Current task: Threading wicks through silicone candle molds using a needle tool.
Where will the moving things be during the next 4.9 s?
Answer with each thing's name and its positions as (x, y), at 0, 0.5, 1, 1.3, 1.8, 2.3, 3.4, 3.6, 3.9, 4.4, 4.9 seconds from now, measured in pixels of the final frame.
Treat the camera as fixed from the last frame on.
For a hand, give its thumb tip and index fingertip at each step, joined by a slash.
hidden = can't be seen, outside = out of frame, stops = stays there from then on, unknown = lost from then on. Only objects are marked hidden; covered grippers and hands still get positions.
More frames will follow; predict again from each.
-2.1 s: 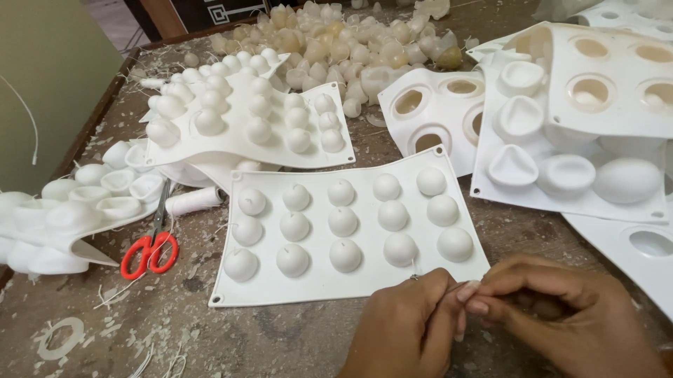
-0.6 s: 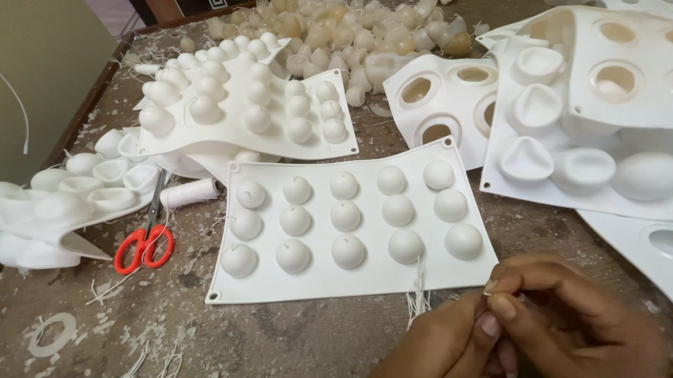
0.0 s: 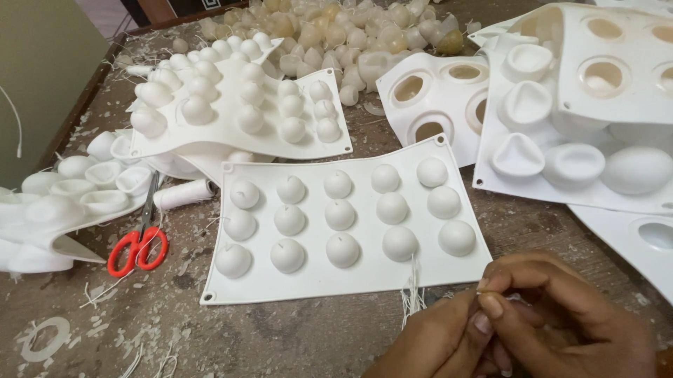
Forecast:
thin metal needle: (476, 294) (478, 294) (478, 294) (479, 295) (475, 294) (480, 292) (448, 317) (448, 318) (450, 316) hidden hidden
short white wick string: (482, 292) (483, 293) (483, 293) (484, 294) (480, 292) (487, 290) (467, 298) (469, 303) stops
left hand: (495, 308)/(516, 326) (497, 308)/(515, 327) (497, 310)/(516, 332) (498, 308)/(517, 330) (495, 307)/(513, 327) (477, 302)/(490, 303) (469, 293)/(458, 311) (467, 287)/(461, 310) (469, 289)/(453, 317) (472, 307)/(482, 320) (464, 301)/(464, 313)
right hand: (492, 296)/(491, 281) (493, 294)/(492, 281) (492, 296)/(488, 284) (493, 297)/(490, 283) (490, 299)/(489, 285) (503, 300)/(494, 282) (482, 312)/(478, 283) (483, 315)/(473, 277) (482, 309)/(480, 290) (483, 320)/(488, 299) (474, 327)/(488, 298)

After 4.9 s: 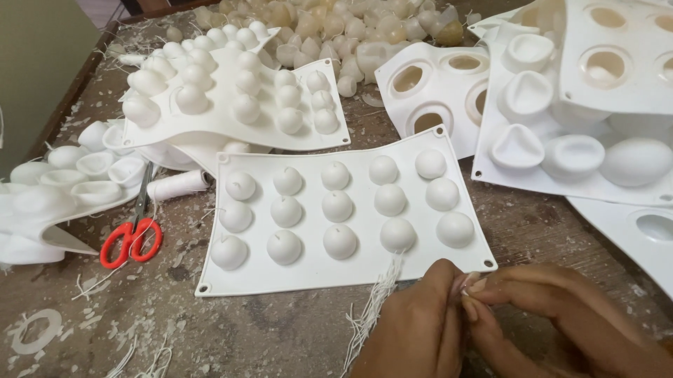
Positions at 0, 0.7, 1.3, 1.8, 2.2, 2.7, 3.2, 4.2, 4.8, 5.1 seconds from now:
thin metal needle: hidden hidden hidden (444, 310) (439, 319) (439, 307) (430, 301) (484, 269) stops
short white wick string: (465, 290) (464, 291) (467, 281) (469, 273) (468, 295) (459, 284) (489, 284) (490, 269) (495, 265) (496, 266)
left hand: (460, 287)/(460, 300) (461, 284)/(446, 301) (458, 267)/(459, 293) (473, 284)/(464, 300) (460, 280)/(449, 298) (457, 273)/(441, 302) (453, 261)/(443, 304) (481, 290)/(493, 279) stops
right hand: (469, 312)/(484, 283) (469, 308)/(482, 283) (476, 312)/(476, 290) (498, 306)/(484, 266) (474, 321)/(466, 268) (471, 300)/(464, 276) (467, 291)/(461, 272) (502, 280)/(497, 260) (508, 277)/(504, 266) (510, 280)/(510, 267)

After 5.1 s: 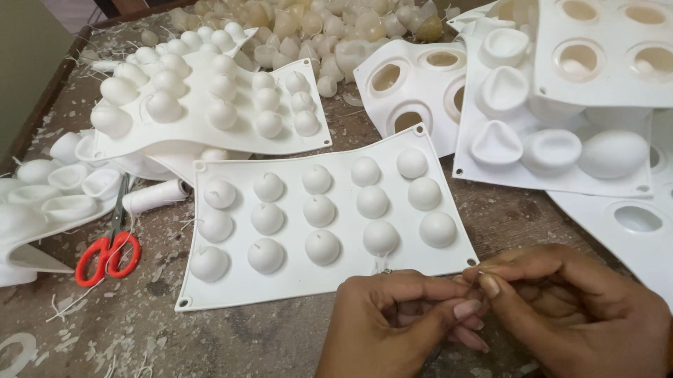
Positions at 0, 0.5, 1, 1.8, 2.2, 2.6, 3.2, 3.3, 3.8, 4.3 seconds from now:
short white wick string: (481, 272) (481, 273) (479, 277) (488, 309) (439, 290) (444, 320) (436, 311) (447, 328) (473, 278) (478, 274)
left hand: (466, 301)/(478, 292) (468, 303)/(478, 296) (466, 308)/(477, 293) (438, 298)/(451, 282) (437, 299)/(415, 302) (427, 295)/(413, 297) (428, 278)/(411, 289) (429, 281)/(412, 289) (455, 288)/(467, 319) (458, 290)/(482, 307)
right hand: (495, 286)/(495, 273) (493, 285)/(490, 271) (498, 288)/(490, 272) (490, 285)/(478, 264) (449, 308)/(475, 219) (444, 310)/(469, 224) (448, 318)/(448, 275) (454, 306)/(451, 280) (484, 287)/(478, 276) (497, 277)/(493, 267)

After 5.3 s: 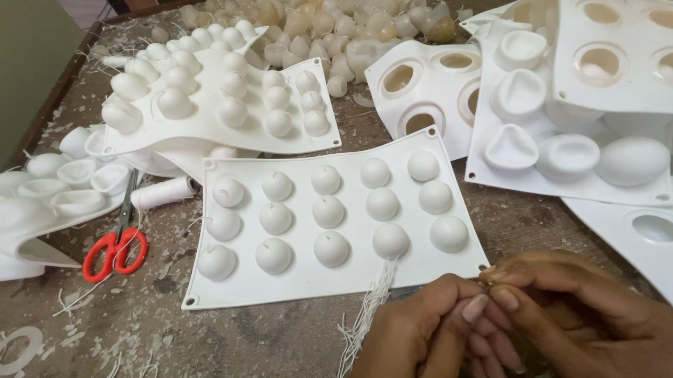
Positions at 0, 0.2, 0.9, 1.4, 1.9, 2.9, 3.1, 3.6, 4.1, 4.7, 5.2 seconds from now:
white silicone mold with fifteen round cavities: (328, 215) (328, 215) (328, 215) (328, 215) (328, 215) (328, 215) (337, 219) (341, 221) (341, 221) (342, 222) (318, 215)
thin metal needle: (476, 279) (482, 281) hidden hidden hidden (425, 150) (403, 147) (398, 152) (396, 154) hidden hidden
short white wick string: (489, 282) (492, 287) (501, 290) (473, 283) (482, 288) (451, 138) hidden hidden hidden (350, 151) (338, 140)
left hand: (474, 298)/(502, 319) (474, 305)/(500, 321) (462, 331)/(480, 313) (460, 315)/(461, 294) (451, 314)/(460, 290) (364, 195)/(355, 170) (394, 187)/(374, 162) (395, 185)/(380, 170) (395, 186)/(382, 171) (392, 183)/(377, 168) (353, 154)/(338, 141)
right hand: (507, 290)/(501, 279) (513, 297)/(501, 284) (514, 294)/(519, 257) (492, 286)/(509, 273) (526, 295)/(529, 279) (489, 135)/(458, 123) (464, 123)/(420, 111) (449, 136)/(410, 114) (442, 138)/(407, 122) (390, 176)/(368, 154) (435, 77)/(415, 73)

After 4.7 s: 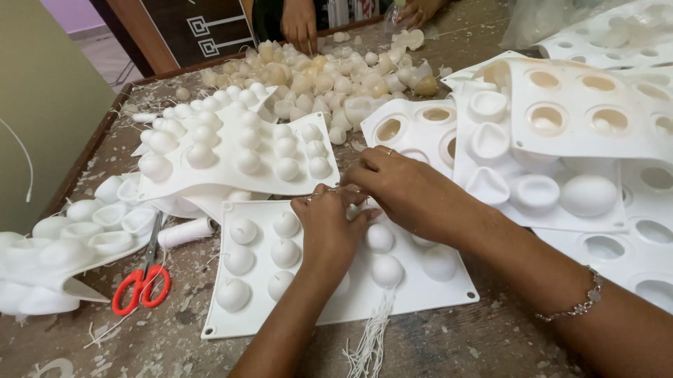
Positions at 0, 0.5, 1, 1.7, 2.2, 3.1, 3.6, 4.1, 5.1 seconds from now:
white silicone mold with fifteen round cavities: (335, 248) (314, 242) (315, 238) (328, 252) (326, 257) (320, 267) (325, 259) (323, 263) (318, 268)
short white wick string: (339, 189) (329, 181) (319, 188) (336, 199) (341, 202) hidden hidden hidden hidden
left hand: (376, 213)/(363, 201) (341, 191)/(329, 182) (329, 196)/(329, 181) (351, 210)/(346, 195) (360, 218)/(350, 201) (322, 225)/(318, 216) (358, 207)/(346, 221) (356, 244)/(344, 211) (349, 254)/(347, 243)
right hand: (372, 208)/(353, 191) (402, 130)/(387, 127) (413, 181)/(382, 169) (389, 218)/(381, 193) (393, 249)/(385, 211) (355, 228)/(347, 216) (364, 237)/(357, 210) (372, 224)/(379, 215) (381, 204)/(386, 198)

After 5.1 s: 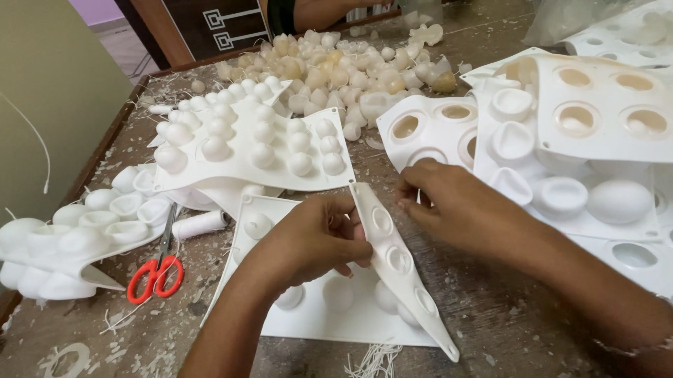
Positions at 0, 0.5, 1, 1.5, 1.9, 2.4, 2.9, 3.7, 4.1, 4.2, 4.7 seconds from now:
white silicone mold with fifteen round cavities: (339, 268) (339, 270) (338, 269) (342, 269) (340, 268) (342, 264) (339, 267) (346, 278) (334, 281) stops
left hand: (370, 255)/(368, 242) (374, 245)/(374, 237) (393, 256)/(378, 251) (395, 258)/(382, 255) (403, 240)/(387, 241) (417, 250)/(403, 217) (463, 292)/(403, 198) (370, 287)/(395, 252) (351, 286)/(382, 254) (330, 291)/(364, 261) (346, 275)/(368, 237)
right hand: (404, 203)/(409, 197) (420, 270)/(410, 265) (430, 263)/(421, 252) (432, 318)/(420, 317) (455, 206)/(461, 212) (442, 224)/(438, 208) (439, 225)/(429, 205) (441, 238)/(439, 233) (442, 239)/(451, 231) (438, 225)/(446, 217) (387, 225)/(375, 208)

